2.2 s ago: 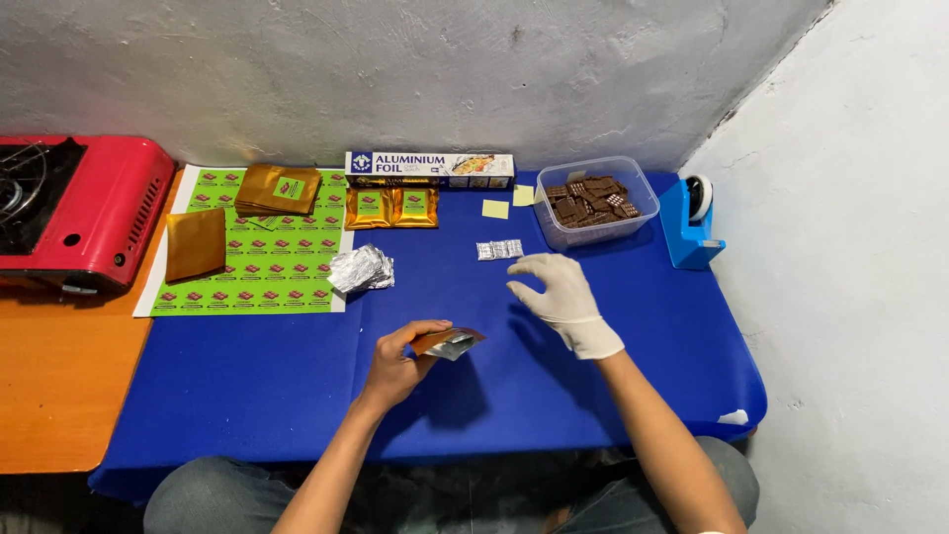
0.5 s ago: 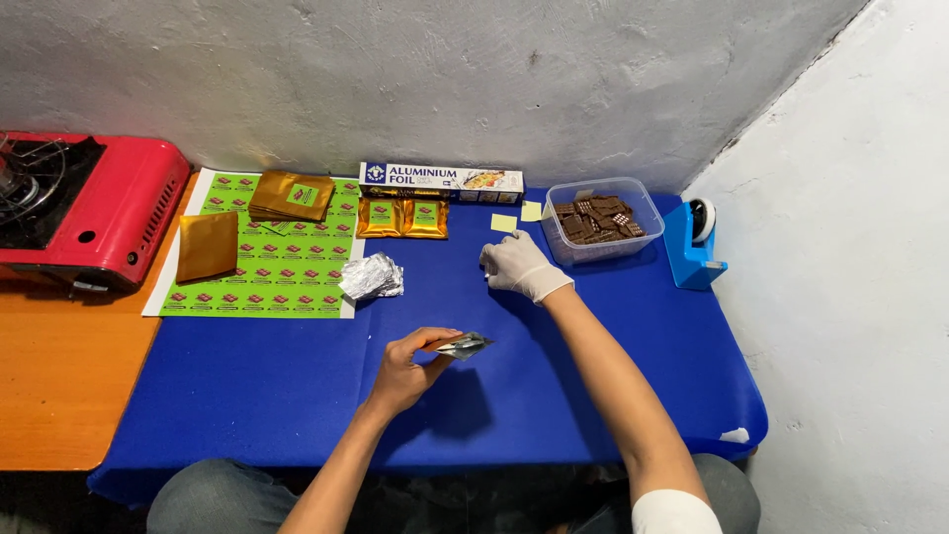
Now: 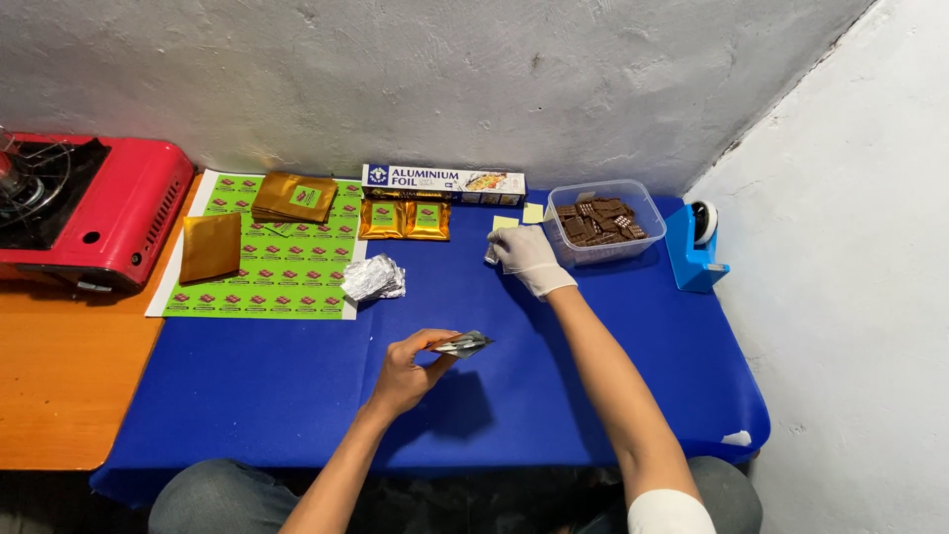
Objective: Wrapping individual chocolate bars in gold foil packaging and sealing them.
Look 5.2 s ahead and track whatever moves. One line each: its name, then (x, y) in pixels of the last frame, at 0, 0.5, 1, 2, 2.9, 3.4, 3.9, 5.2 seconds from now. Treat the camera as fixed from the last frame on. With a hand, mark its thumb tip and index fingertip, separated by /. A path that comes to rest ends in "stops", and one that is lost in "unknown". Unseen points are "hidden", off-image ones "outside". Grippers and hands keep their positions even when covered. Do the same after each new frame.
right hand: (492, 245)/(491, 241) (489, 266)/(491, 260) (487, 284)/(484, 280) (498, 350)/(502, 355) (497, 362)/(493, 342) (476, 399)/(490, 349) (457, 425)/(473, 372) (475, 393)/(503, 356)

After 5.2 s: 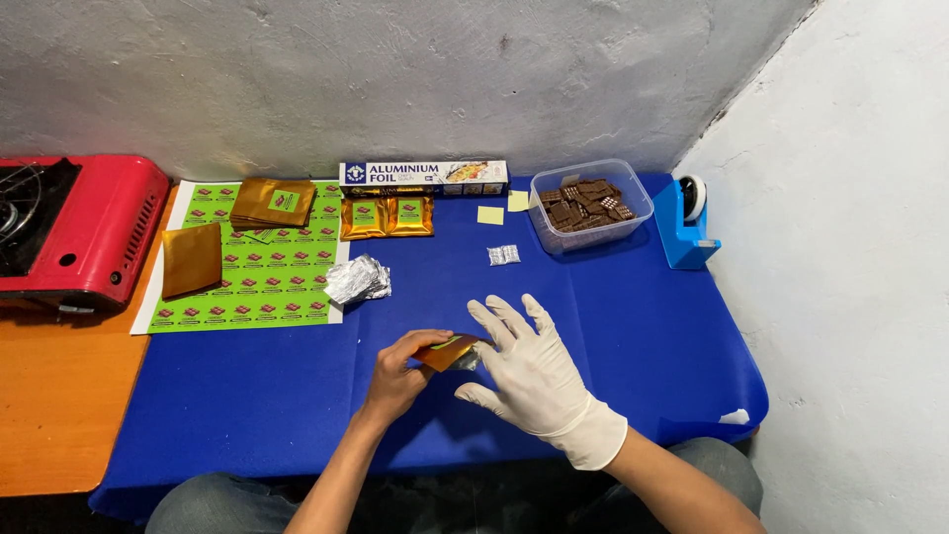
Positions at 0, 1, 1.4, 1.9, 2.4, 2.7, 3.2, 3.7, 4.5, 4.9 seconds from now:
gold foil pouch: (446, 353) (448, 356) (451, 357) (447, 357) (446, 357) (449, 359) (451, 356) (457, 357) (451, 374) (433, 356)
right hand: (455, 393)/(481, 354) (452, 395)/(473, 358) (460, 390)/(481, 364) (461, 378)/(477, 360) (460, 383)/(471, 361) (460, 387)/(475, 366) (472, 376)/(476, 334) (461, 362)/(463, 348) (460, 365)/(460, 356) (495, 298)/(499, 280)

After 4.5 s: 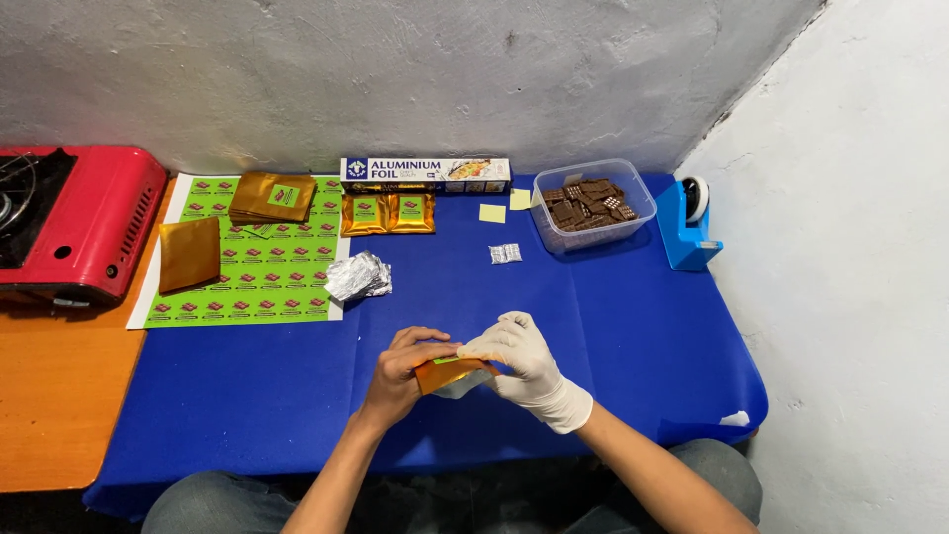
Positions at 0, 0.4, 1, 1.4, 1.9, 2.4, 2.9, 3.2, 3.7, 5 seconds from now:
gold foil pouch: (452, 374) (435, 356) (424, 346) stops
small white sachet: (498, 254) (498, 254) (491, 255) (485, 257) (486, 267) (476, 305) (477, 312) (480, 299) (471, 310) (474, 302)
left hand: (454, 368)/(457, 352) (434, 353)/(439, 342) (427, 354)/(428, 339) (430, 356)/(430, 341) (431, 354)/(428, 337) stops
right hand: (462, 365)/(462, 356) (497, 297)/(501, 279) (492, 264)/(487, 248) (490, 260)/(490, 258) (484, 264)/(479, 261) (475, 300)/(471, 297) (479, 305)/(476, 300) (478, 289)/(477, 284) (473, 318)/(474, 307) (478, 311)/(479, 287)

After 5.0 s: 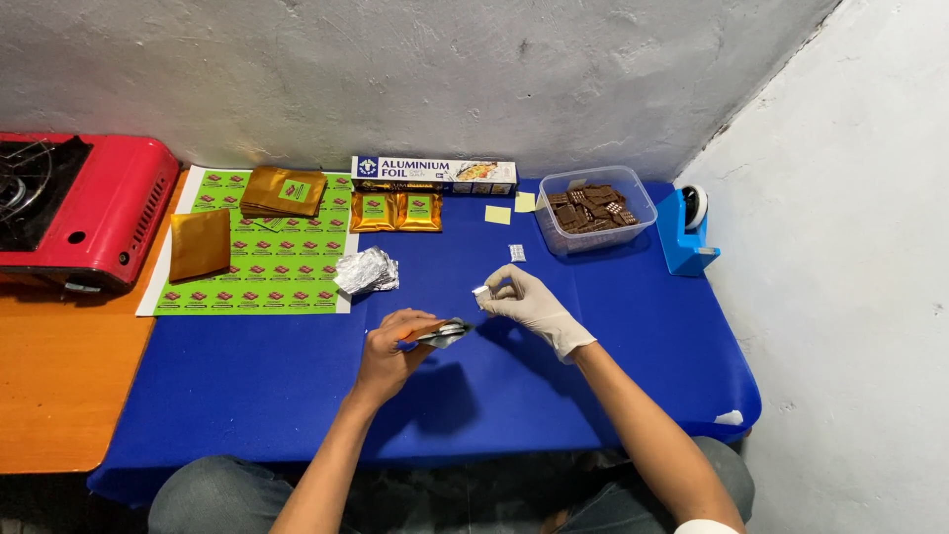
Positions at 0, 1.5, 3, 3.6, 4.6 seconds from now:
gold foil pouch: (437, 334) (446, 343) (444, 351) stops
small white sachet: (483, 297) (493, 321) hidden hidden hidden
left hand: (441, 340)/(441, 324) (442, 338)/(446, 326) (448, 347)/(452, 330) (457, 354)/(465, 342) (457, 352)/(459, 333)
right hand: (486, 307)/(487, 283) (506, 323)/(504, 317) (455, 394)/(469, 370) (469, 366)/(476, 365) (448, 402)/(474, 375)

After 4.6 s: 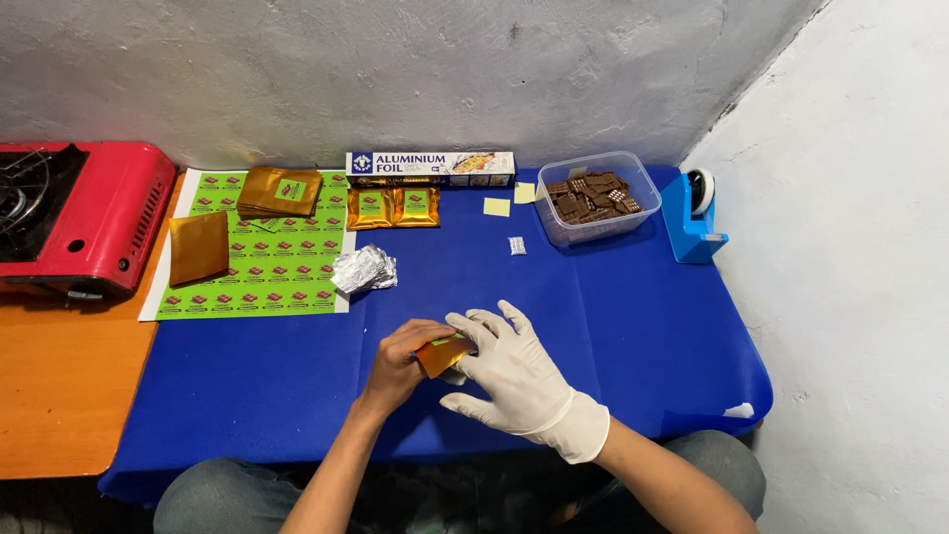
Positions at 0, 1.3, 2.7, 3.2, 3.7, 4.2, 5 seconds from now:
small white sachet: (516, 245) hidden (518, 233) (490, 289) (456, 354) hidden hidden
right hand: (441, 404)/(467, 376) (500, 280)/(500, 251) (522, 233)/(517, 229) (504, 288)/(492, 279) (458, 356)/(453, 355) (452, 351)/(454, 356) (447, 356)/(451, 358)

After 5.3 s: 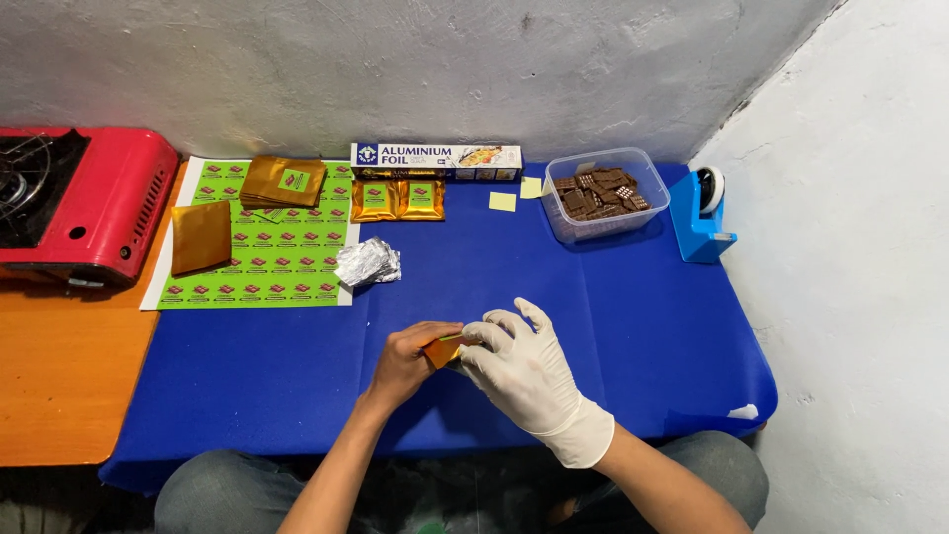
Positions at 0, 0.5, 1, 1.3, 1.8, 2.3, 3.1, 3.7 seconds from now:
gold foil pouch: (442, 352) (451, 346) (454, 346) (462, 343) (464, 334) (464, 337) stops
left hand: (454, 342)/(461, 328) (456, 349)/(463, 326) (452, 346)/(463, 332) (465, 354)/(468, 337) (471, 326)/(460, 336) (467, 330)/(464, 323) (468, 325)/(466, 322) (448, 318)/(435, 347)
right hand: (460, 354)/(464, 354) (459, 402)/(460, 358) (486, 377)/(478, 310) (460, 363)/(465, 334) (462, 328)/(463, 328) (460, 325)/(461, 321) (465, 317)/(467, 319) (485, 310)/(478, 317)

